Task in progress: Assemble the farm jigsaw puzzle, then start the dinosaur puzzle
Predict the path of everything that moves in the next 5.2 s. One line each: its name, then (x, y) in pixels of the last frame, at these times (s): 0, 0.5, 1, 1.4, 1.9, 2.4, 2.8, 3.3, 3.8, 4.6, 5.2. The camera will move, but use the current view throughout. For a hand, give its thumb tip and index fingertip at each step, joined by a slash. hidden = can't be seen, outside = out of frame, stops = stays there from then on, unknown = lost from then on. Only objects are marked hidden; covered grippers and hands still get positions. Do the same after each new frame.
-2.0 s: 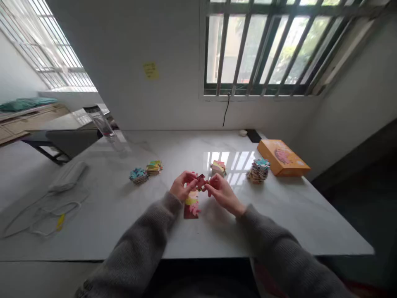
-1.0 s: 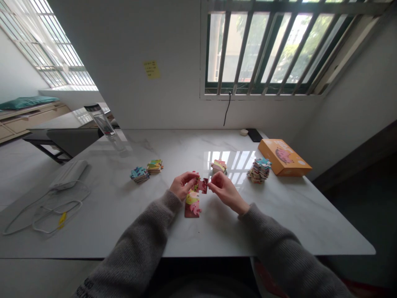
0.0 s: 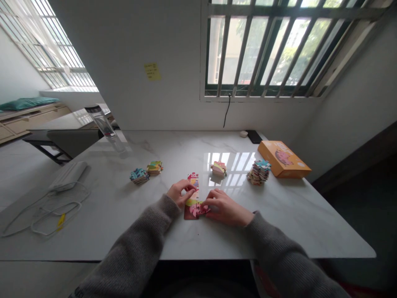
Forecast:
pink and brown puzzle piece: (204, 210) (203, 212) (204, 213) (207, 212) (207, 212) (207, 212) (207, 212) (207, 212) (206, 217) (205, 225) (205, 225)
partly assembled puzzle strip: (193, 200) (193, 200) (193, 200) (193, 200) (193, 200) (193, 200) (193, 200) (193, 201) (192, 204) (189, 209) (189, 209)
yellow and brown puzzle piece: (219, 166) (219, 166) (219, 166) (219, 166) (218, 166) (198, 178) (199, 185) (209, 176) (207, 179) (211, 186) (211, 186)
left hand: (195, 191)/(196, 192) (198, 203)/(196, 201) (199, 205)/(196, 201) (198, 200)/(198, 198) (196, 194)/(197, 195) (196, 181)/(191, 179) (197, 180)/(197, 177) (203, 197)/(201, 181) (198, 201)/(200, 185) (194, 183)/(195, 174) (194, 179)/(195, 169)
right hand: (206, 214)/(202, 209) (209, 219)/(205, 214) (209, 218)/(205, 214) (214, 187)/(211, 185) (220, 171)/(220, 167) (200, 187)/(200, 181) (203, 185)/(199, 178) (211, 177)/(211, 168) (211, 178)/(211, 175) (223, 173)/(220, 174) (221, 172)/(221, 167)

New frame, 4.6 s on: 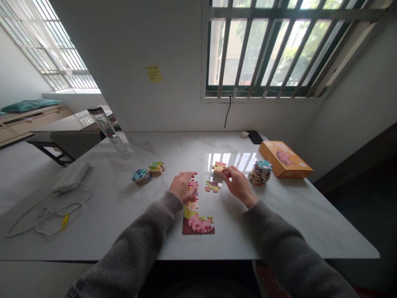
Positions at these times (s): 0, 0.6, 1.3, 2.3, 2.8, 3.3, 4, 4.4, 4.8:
orange and yellow puzzle piece: (220, 167) (219, 168) (211, 188) (211, 188) (201, 177) (205, 180) (221, 165) stops
left hand: (196, 184)/(197, 175) (195, 179)/(197, 170) (197, 184)/(200, 184) (208, 194)/(211, 183) (200, 184)/(199, 178) (204, 187)/(203, 183) (200, 183)/(203, 178) (200, 184)/(203, 180) (201, 186)/(205, 183)
right hand: (224, 174)/(221, 174) (222, 173)/(222, 168) (223, 172)/(221, 169) (224, 173)/(223, 166) (224, 173)/(222, 168) (211, 187)/(207, 180) (224, 169)/(224, 165) (227, 170)/(225, 167) (257, 168)/(260, 158)

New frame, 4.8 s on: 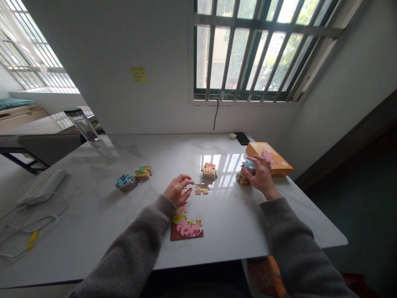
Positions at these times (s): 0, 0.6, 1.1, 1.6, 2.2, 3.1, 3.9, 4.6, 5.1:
teal-topped stack of puzzle pieces: (249, 166) (250, 167) (221, 178) (201, 170) (194, 162) stops
pink-topped stack of puzzle pieces: (244, 178) (244, 178) (244, 178) (244, 178) (244, 178) (244, 177) (226, 186) (224, 193) (219, 198)
left hand: (190, 188)/(194, 185) (202, 190)/(206, 189) (212, 178)/(209, 174) (203, 169)/(199, 166) (195, 160)/(190, 157) (188, 172)/(190, 170) (202, 189)/(205, 187) (223, 201)/(221, 184) (218, 209)/(215, 192)
right hand: (244, 168)/(246, 158) (246, 171)/(247, 160) (220, 185)/(219, 169) (217, 187)/(215, 171) (220, 188)/(213, 177) (252, 167)/(251, 162) (228, 181)/(227, 180) (221, 197)/(219, 182) (220, 209)/(217, 182)

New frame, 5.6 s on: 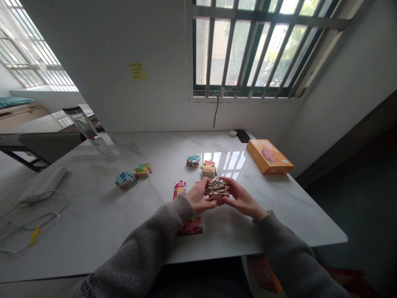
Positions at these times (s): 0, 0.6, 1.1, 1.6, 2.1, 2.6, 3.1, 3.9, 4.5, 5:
pink-topped stack of puzzle pieces: (217, 189) (211, 184) (215, 185) (212, 185) (214, 185) (217, 186) (220, 195) (216, 197) (219, 191) (219, 191)
small yellow and red stack of puzzle pieces: hidden hidden hidden hidden (204, 180) (205, 183) (211, 192) (202, 191) (189, 171) (171, 168)
left hand: (220, 201)/(215, 188) (207, 180)/(202, 182) (215, 190)/(205, 188) (216, 190)/(212, 181) (213, 186)/(205, 180) (209, 191)/(206, 182) (205, 195)/(207, 196) (196, 195)/(198, 193) (186, 175)/(179, 167) (170, 172)/(169, 162)
right hand: (221, 200)/(219, 179) (220, 183)/(215, 174) (221, 182)/(219, 181) (221, 183)/(218, 178) (222, 183)/(217, 180) (222, 189)/(218, 184) (224, 200)/(218, 192) (221, 203)/(218, 197) (221, 195)/(223, 188) (220, 195)/(223, 187)

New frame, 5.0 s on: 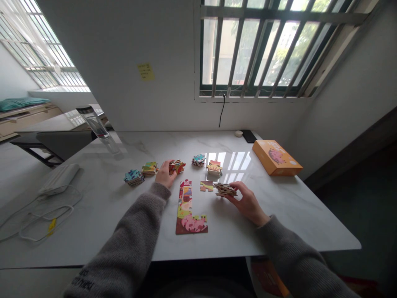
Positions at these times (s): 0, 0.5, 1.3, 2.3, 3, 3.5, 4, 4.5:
small yellow and red stack of puzzle pieces: (177, 167) (179, 167) (206, 195) (209, 184) (206, 197) (202, 191) (208, 173) (235, 164)
left hand: (175, 171)/(175, 161) (179, 172)/(176, 161) (201, 204)/(208, 192) (198, 188)/(198, 186) (203, 196)/(200, 194) (199, 186)/(196, 190) (194, 178)/(198, 185) (198, 187)/(199, 186)
right hand: (225, 195)/(229, 187) (232, 183)/(231, 182) (218, 202)/(206, 189) (214, 188)/(211, 178) (209, 201)/(204, 189) (205, 203)/(202, 194) (213, 179)/(207, 175) (238, 167)/(236, 164)

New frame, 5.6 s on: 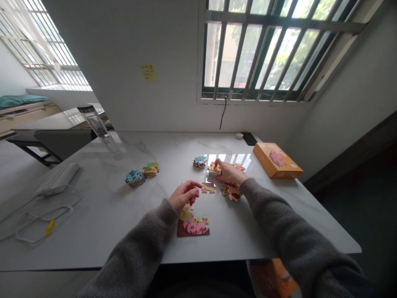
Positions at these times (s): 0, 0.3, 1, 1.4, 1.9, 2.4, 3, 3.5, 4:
green-backed stack of puzzle edge pieces: (215, 171) (215, 171) (217, 168) (217, 161) (213, 173) (216, 177) (216, 179) (217, 179) (214, 178)
left hand: (201, 190)/(201, 188) (205, 188)/(205, 185) (212, 173)/(216, 166) (212, 166)/(212, 159) (210, 176)/(209, 168) (206, 174)/(205, 176) (208, 177)/(206, 178) (207, 176)/(207, 178) (202, 182)/(204, 178)
right hand: (218, 177)/(215, 166) (219, 177)/(215, 165) (218, 175)/(216, 165) (217, 169)/(214, 163) (215, 178)/(213, 174) (220, 182)/(214, 175) (220, 184)/(213, 174) (223, 184)/(214, 172) (218, 183)/(216, 174)

